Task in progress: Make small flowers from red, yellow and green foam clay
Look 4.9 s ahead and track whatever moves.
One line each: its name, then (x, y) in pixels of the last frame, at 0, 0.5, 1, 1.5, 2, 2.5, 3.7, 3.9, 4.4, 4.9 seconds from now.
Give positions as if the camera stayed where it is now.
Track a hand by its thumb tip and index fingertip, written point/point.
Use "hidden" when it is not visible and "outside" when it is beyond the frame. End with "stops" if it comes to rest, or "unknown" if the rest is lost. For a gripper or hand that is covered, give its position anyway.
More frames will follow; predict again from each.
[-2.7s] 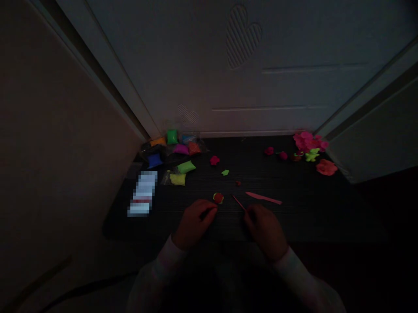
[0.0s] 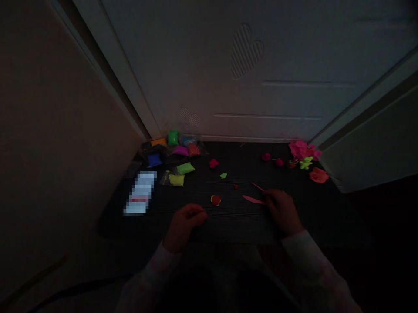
left hand: (207, 214)/(204, 212) (211, 211)/(208, 207) (208, 209)/(210, 209) (209, 218)/(205, 218) (211, 215)/(209, 219) (226, 225)/(225, 218) (226, 228)/(224, 220) (225, 228)/(223, 221) (210, 215)/(208, 212) (204, 211)/(203, 208)
right hand: (267, 197)/(262, 196) (267, 196)/(264, 194) (267, 196)/(264, 194) (267, 196)/(264, 195) (269, 196)/(265, 193) (229, 233)/(223, 224) (228, 231)/(223, 229) (228, 231)/(223, 231) (252, 222)/(252, 226) (253, 223)/(250, 228)

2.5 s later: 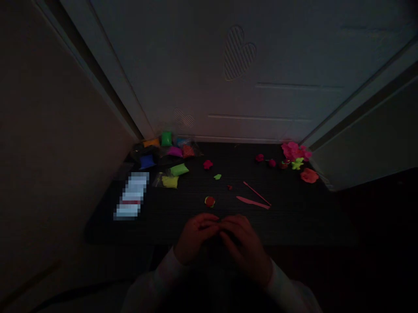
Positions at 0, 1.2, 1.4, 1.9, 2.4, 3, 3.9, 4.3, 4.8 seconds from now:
left hand: (220, 227)/(218, 220) (220, 231)/(217, 223) (219, 231)/(216, 224) (203, 218)/(202, 214) (198, 214)/(196, 211) (193, 206)/(194, 203) (194, 201)/(194, 198) (193, 200)/(193, 197) (223, 231)/(230, 225)
right hand: (223, 236)/(216, 227) (222, 234)/(217, 232) (221, 234)/(217, 234) (245, 225)/(245, 229) (246, 226)/(243, 231) (245, 227)/(243, 229) (256, 229)/(251, 236) (270, 230)/(263, 245) (281, 232)/(281, 263)

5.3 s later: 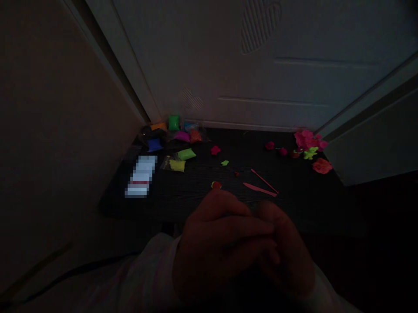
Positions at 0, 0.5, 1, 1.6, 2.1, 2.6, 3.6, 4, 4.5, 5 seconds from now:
small piece of black clay: hidden (256, 220) (241, 213) (233, 190) (228, 190) (234, 193) (236, 192) (237, 193) (233, 197) (238, 195)
left hand: (267, 243)/(273, 236) (250, 220)/(256, 221) (241, 216)/(244, 222) (219, 195)/(224, 197) (215, 198)/(221, 196) (218, 197)/(221, 198) (218, 195)/(223, 197) (219, 197)/(223, 198) (219, 198)/(223, 196) (217, 202)/(222, 197)
right hand: (276, 224)/(269, 238) (271, 211)/(256, 218) (244, 222)/(237, 214) (236, 195)/(235, 191) (233, 192)/(230, 189) (239, 196)/(238, 193) (240, 208)/(236, 193) stops

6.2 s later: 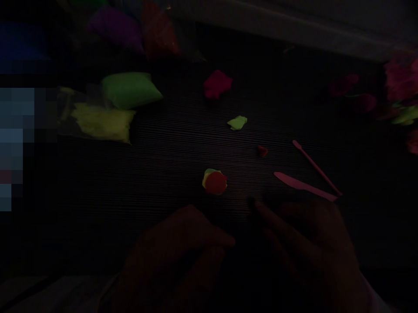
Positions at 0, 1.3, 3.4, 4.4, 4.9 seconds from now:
thin pink sculpting tool: (317, 168) (317, 168) (277, 176) (240, 176) (236, 176)
left hand: (221, 251)/(236, 247) (222, 261)/(233, 257) (215, 199)/(203, 172) (212, 200)/(217, 186) (212, 206)/(218, 187)
right hand: (268, 229)/(257, 206) (268, 210)/(262, 202) (265, 185)/(252, 175) (249, 188)/(237, 179) (247, 189)/(236, 182)

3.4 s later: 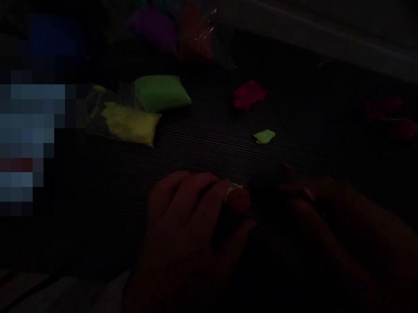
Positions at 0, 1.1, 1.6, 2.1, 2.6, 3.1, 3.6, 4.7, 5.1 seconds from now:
thin pink sculpting tool: (323, 209) (273, 199) (268, 198) (270, 208) (271, 219) (280, 204) (287, 201) (270, 200) (272, 200)
left hand: (237, 216)/(228, 186) (237, 219)/(242, 203) (236, 225)/(243, 205) (236, 216)/(239, 197) (226, 215)/(245, 220) (178, 191)/(188, 179) (186, 190)/(186, 186) (231, 219)/(236, 208) (225, 222)/(236, 215)
right hand: (298, 211)/(281, 196) (276, 210)/(263, 198) (274, 211)/(261, 200) unknown

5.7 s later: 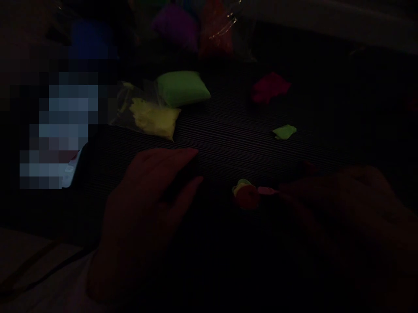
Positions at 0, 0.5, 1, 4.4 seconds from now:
thin pink sculpting tool: (295, 196) (289, 196) (286, 197) (304, 187)
left hand: (194, 179)/(199, 151) (238, 203)/(247, 190) (238, 206)/(251, 200) (242, 203)/(257, 195)
right hand: (290, 204)/(280, 194) (286, 207)/(277, 195) (291, 209)/(274, 198) (296, 206)/(292, 193)

